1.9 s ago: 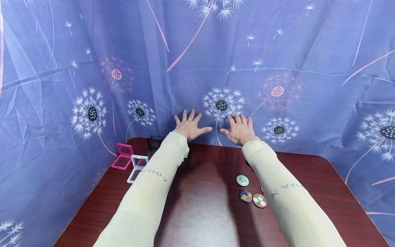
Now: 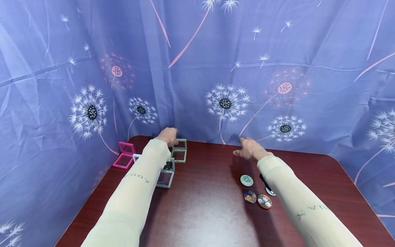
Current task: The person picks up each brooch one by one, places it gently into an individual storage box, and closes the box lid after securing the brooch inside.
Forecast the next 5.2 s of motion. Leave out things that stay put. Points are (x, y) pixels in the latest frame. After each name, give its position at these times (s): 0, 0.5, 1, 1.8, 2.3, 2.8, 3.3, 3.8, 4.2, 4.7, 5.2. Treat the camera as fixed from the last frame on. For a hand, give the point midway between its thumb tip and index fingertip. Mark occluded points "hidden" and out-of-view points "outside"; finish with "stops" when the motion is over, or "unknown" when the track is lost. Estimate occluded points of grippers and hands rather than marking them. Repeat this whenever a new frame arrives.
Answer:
green square display box: (179, 151) (179, 151) (179, 151) (180, 151) (183, 152) (185, 153) (190, 154) (195, 156) (198, 159) (202, 160) (210, 165)
left hand: (180, 136) (179, 138) (178, 138) (179, 139) (182, 140) (184, 142) (190, 143) (196, 145) (198, 148) (202, 149) (209, 153)
right hand: (239, 147) (242, 158) (244, 169) (248, 178) (248, 179) (248, 178) (248, 178) (247, 177) (248, 175) (247, 175) (245, 172)

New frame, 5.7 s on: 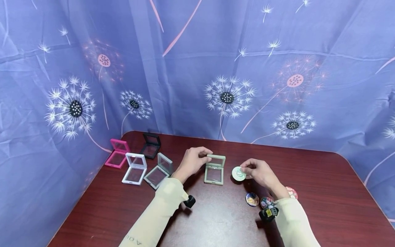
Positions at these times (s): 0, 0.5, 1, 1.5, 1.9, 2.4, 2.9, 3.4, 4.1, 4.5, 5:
round pale green brooch: (239, 174) (235, 174) (231, 174) (226, 175) (223, 174) (221, 174) (219, 175) (217, 175) stops
left hand: (214, 156) (214, 163) (214, 170) stops
right hand: (243, 170) (239, 170) (235, 169) (231, 170) (227, 170) (226, 170) (225, 171) (223, 171) stops

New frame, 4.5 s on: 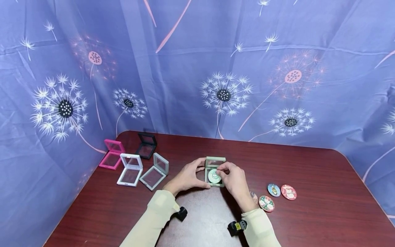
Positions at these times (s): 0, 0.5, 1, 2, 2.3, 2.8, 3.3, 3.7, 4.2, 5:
right hand: (219, 172) (219, 172) (222, 170) (227, 167) (227, 166) (226, 166) (226, 167) stops

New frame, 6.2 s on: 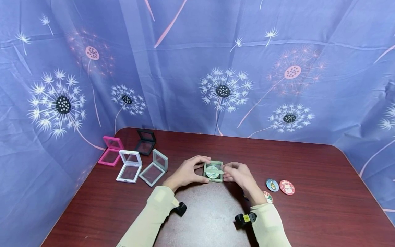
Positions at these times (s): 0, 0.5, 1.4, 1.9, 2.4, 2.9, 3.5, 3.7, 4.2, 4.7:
left hand: (212, 173) (213, 172) (207, 165) (207, 166) stops

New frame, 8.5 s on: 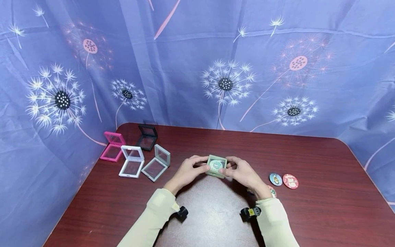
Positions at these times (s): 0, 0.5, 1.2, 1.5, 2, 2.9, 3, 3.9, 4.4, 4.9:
green square display box: (217, 166) (216, 167) (216, 167) (216, 167) (216, 166) (217, 165) (217, 165) (222, 163) (225, 163) (234, 162)
round pale green brooch: (216, 166) (216, 166) (215, 166) (216, 166) (216, 166) (217, 165) (217, 165) (222, 163) (225, 163) (233, 161)
left hand: (212, 162) (212, 164) (212, 164) (212, 164) (211, 165) (200, 152) (198, 149) (177, 139) (163, 142) (161, 146)
right hand: (225, 165) (226, 166) (226, 166) (226, 164) (223, 165) (222, 167) (223, 167) (228, 164) (232, 163) (240, 162)

